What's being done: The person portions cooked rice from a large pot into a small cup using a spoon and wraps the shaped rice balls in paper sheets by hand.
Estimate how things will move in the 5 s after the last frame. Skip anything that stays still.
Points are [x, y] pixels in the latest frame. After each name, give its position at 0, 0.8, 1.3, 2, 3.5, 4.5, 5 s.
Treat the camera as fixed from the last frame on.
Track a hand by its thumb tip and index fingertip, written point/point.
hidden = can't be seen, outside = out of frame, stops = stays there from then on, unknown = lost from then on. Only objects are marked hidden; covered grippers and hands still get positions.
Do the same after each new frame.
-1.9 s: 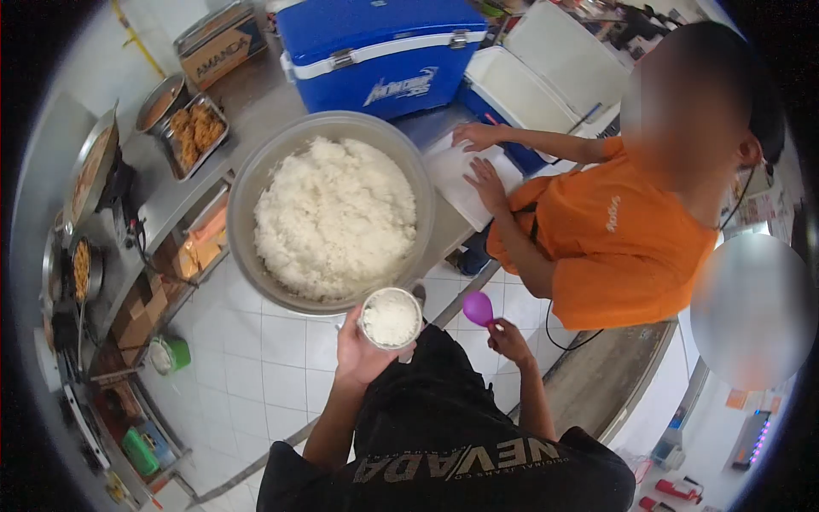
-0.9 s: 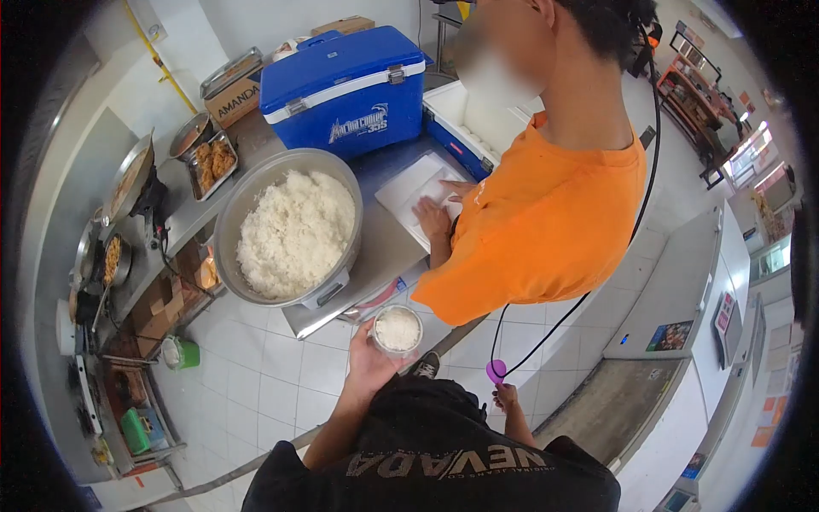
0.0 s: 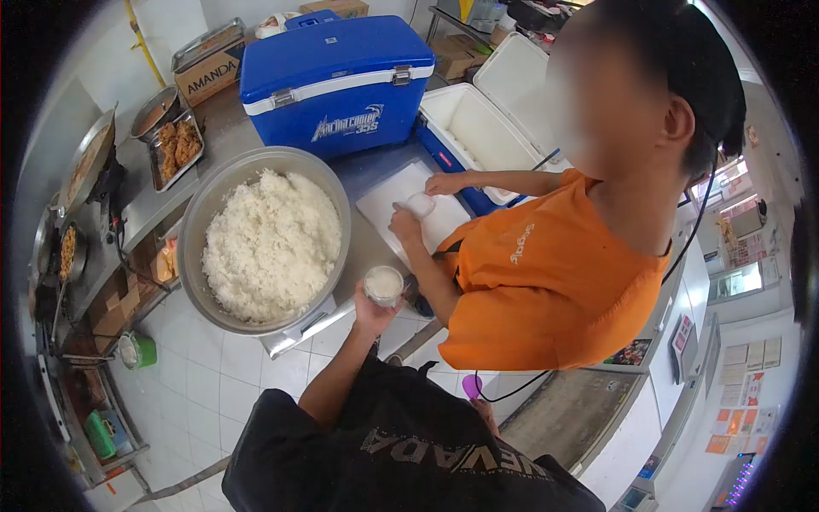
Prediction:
small white cup: [383, 285] [412, 204] [377, 302] [218, 358] [200, 359] [198, 373] [187, 330]
purple plastic rice spoon: [473, 389] [463, 405] [456, 415] [262, 264] [246, 274] [286, 284] [280, 272]
left hand: [367, 278]/[389, 272] [422, 211]/[411, 197] [391, 303]/[369, 293] [195, 359]/[213, 343] [182, 365]/[193, 345] [182, 382]/[189, 361] [169, 341]/[182, 318]
right hand: [470, 404]/[466, 411] [470, 418]/[465, 424] [454, 419]/[449, 422] [277, 271]/[273, 261] [260, 265]/[258, 272] [290, 277]/[295, 274] [287, 268]/[286, 267]

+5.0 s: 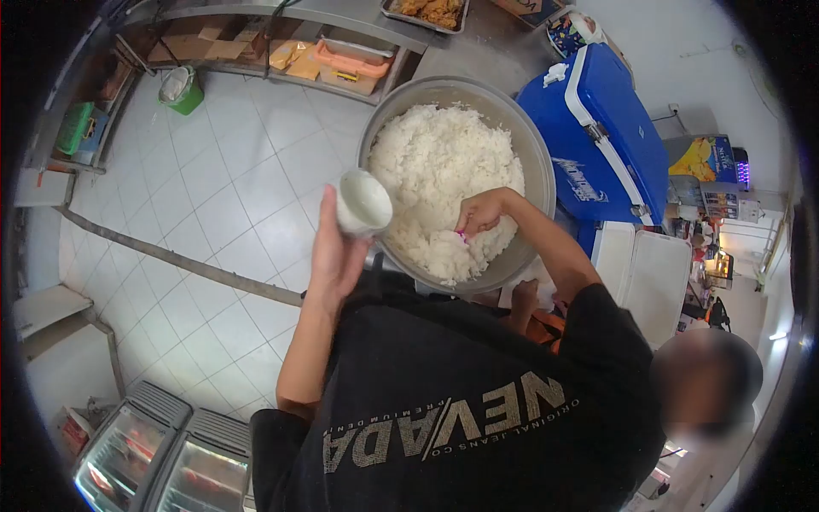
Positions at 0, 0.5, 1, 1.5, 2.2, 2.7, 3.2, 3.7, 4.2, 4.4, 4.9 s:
small white cup: [362, 204] [448, 169] [431, 153] [413, 159] [439, 171] [444, 178] [442, 178] [438, 184] [485, 219] [524, 297] [532, 291]
purple plastic rice spoon: [462, 234] [463, 167] [450, 222] [463, 253] [507, 179] [466, 183] [458, 178] [473, 192] [453, 349] [407, 395] [400, 424]
left hand: [326, 189]/[363, 182] [439, 147]/[457, 158] [419, 127]/[443, 135] [396, 131]/[422, 137] [427, 145]/[453, 153] [439, 148]/[460, 160] [440, 149]/[458, 161] [435, 151]/[454, 164] [479, 184]/[505, 206] [526, 265]/[541, 289] [540, 281]/[539, 286]
right hand: [471, 238]/[473, 239] [460, 203]/[473, 185] [471, 237]/[466, 232] [479, 253]/[466, 252] [507, 206]/[504, 194] [474, 206]/[466, 211] [476, 191]/[465, 194] [490, 215]/[481, 215] [456, 365]/[446, 364] [404, 403]/[399, 402] [390, 427]/[385, 428]

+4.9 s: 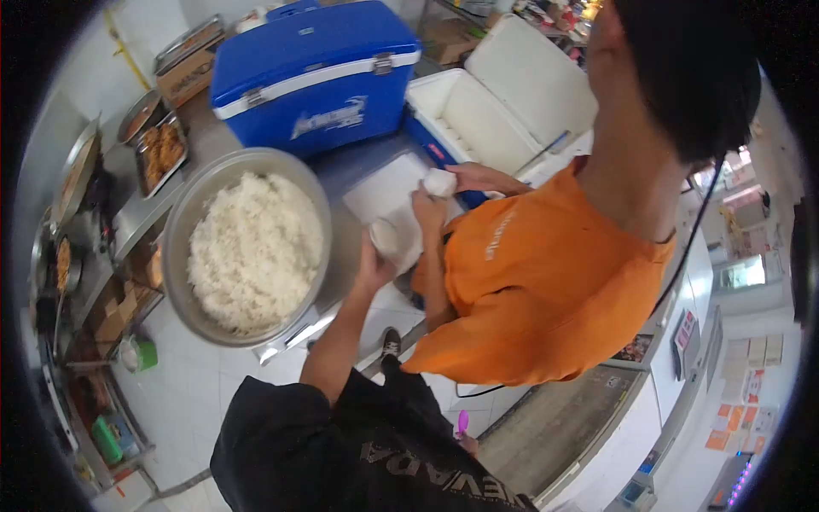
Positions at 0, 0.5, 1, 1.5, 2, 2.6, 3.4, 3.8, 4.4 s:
small white cup: [384, 238] [320, 294] [241, 369] [181, 363] [177, 358] [163, 368] [211, 273] [198, 271] [178, 294]
purple plastic rice spoon: [463, 424] [446, 456] [338, 370] [212, 296] [240, 297] [236, 307] [207, 262] [200, 249] [270, 300]
left hand: [374, 226]/[389, 226] [423, 206]/[411, 185] [242, 372]/[234, 352] [165, 368]/[173, 349] [159, 366]/[168, 346] [149, 377]/[153, 355] [192, 277]/[209, 263] [177, 266]/[192, 255] [161, 293]/[171, 278]
right hand: [456, 434]/[455, 437] [447, 456]/[435, 463] [352, 378]/[356, 376] [223, 290]/[223, 287] [242, 295]/[247, 299] [243, 294]/[247, 296] [225, 280]/[222, 255] [218, 258]/[218, 247] [276, 290]/[277, 294]

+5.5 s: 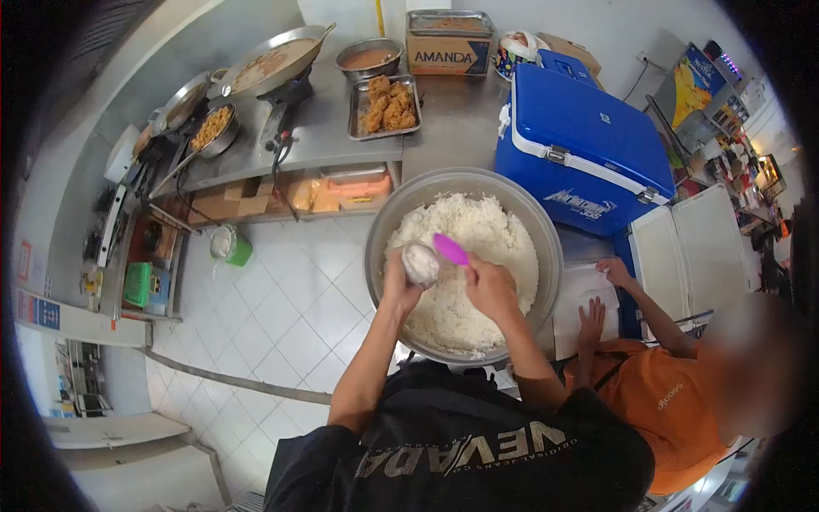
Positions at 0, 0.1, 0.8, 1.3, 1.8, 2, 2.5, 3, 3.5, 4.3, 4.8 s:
small white cup: [420, 264] [415, 261] [413, 267] [376, 329] [431, 386] [467, 420] [532, 390] [594, 302] [600, 316] [374, 369] [363, 338]
purple plastic rice spoon: [456, 253] [476, 246] [421, 262] [460, 325] [508, 416] [498, 451] [486, 469] [477, 484] [468, 496] [477, 334] [434, 257]
left hand: [401, 247]/[422, 243] [397, 246]/[418, 238] [399, 245]/[418, 243] [351, 312]/[385, 306] [415, 358]/[451, 374] [455, 395]/[485, 409] [527, 372]/[545, 380] [603, 314]/[603, 291] [602, 330]/[603, 305] [351, 356]/[380, 352] [344, 322]/[367, 322]
right hand: [471, 269]/[470, 261] [485, 265]/[482, 254] [442, 277]/[434, 270] [472, 342]/[492, 311] [507, 436]/[519, 426] [497, 461]/[505, 456] [456, 510]/[450, 511] [475, 502]/[466, 504] [476, 497]/[467, 498] [490, 352]/[487, 336] [445, 264]/[439, 256]

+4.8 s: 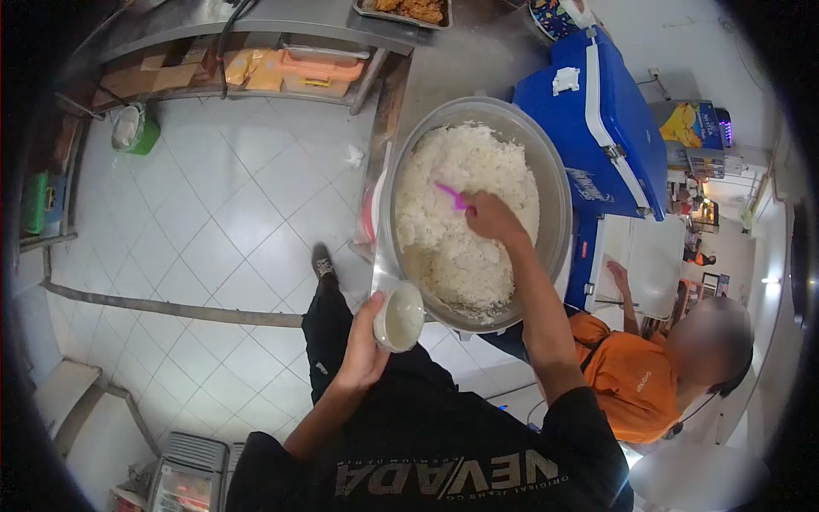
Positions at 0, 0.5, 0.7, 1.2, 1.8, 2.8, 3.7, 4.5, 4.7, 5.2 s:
small white cup: [399, 316] [401, 318] [403, 315] [401, 316] [379, 322] [404, 314] [497, 230] [490, 204] [479, 219] [465, 254]
purple plastic rice spoon: [454, 197] [446, 187] [425, 194] [453, 238] [469, 271] [468, 276] [512, 224] [506, 270] [518, 214] [466, 273]
left hand: [371, 292]/[397, 290] [369, 299]/[394, 292] [370, 302]/[392, 289] [368, 309]/[395, 291] [344, 318]/[369, 296] [368, 304]/[393, 284] [484, 214]/[499, 215] [470, 184]/[489, 177] [457, 195]/[479, 186] [437, 234]/[462, 224]
right hand: [471, 211]/[459, 197] [476, 209]/[461, 190] [454, 203]/[441, 193] [479, 252]/[467, 237] [491, 274]/[476, 265] [482, 278]/[473, 281] [513, 260]/[520, 230] [525, 281]/[517, 264] [530, 235]/[526, 222] [488, 281]/[480, 274]

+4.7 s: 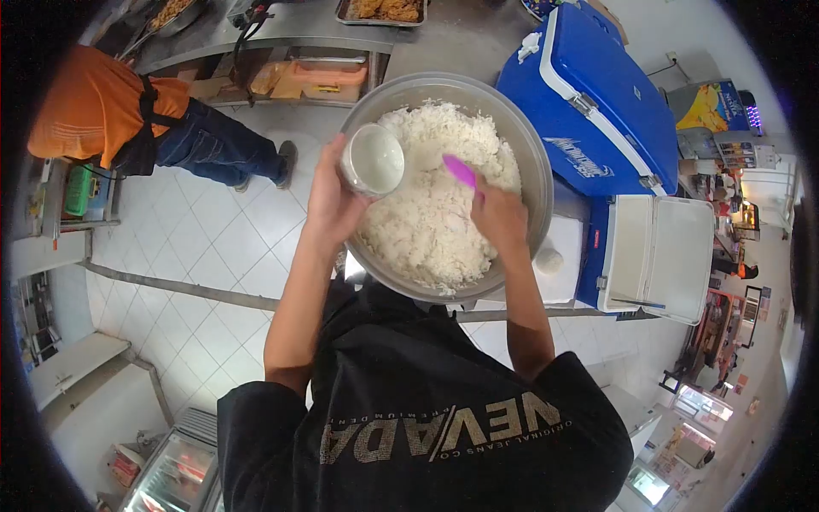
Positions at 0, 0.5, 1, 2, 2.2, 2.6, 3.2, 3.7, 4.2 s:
small white cup: [372, 161] [359, 193] [344, 202] [424, 181] [429, 188] [372, 161] [392, 186] [429, 187] [433, 203]
purple plastic rice spoon: [465, 174] [413, 237] [431, 249] [484, 181] [453, 191] [404, 245] [468, 233] [498, 182] [466, 195]
left hand: [340, 139]/[372, 133] [326, 174]/[356, 166] [312, 185]/[342, 175] [408, 161]/[433, 163] [414, 165]/[438, 168] [346, 145]/[372, 139] [370, 167]/[394, 162] [411, 166]/[439, 167] [425, 174]/[448, 181]
right hand: [478, 194]/[477, 183] [436, 246]/[432, 240] [442, 252]/[436, 257] [491, 213]/[489, 192] [471, 229]/[468, 192] [430, 256]/[427, 250] [489, 239]/[476, 232] [500, 215]/[509, 186] [469, 225]/[458, 215]

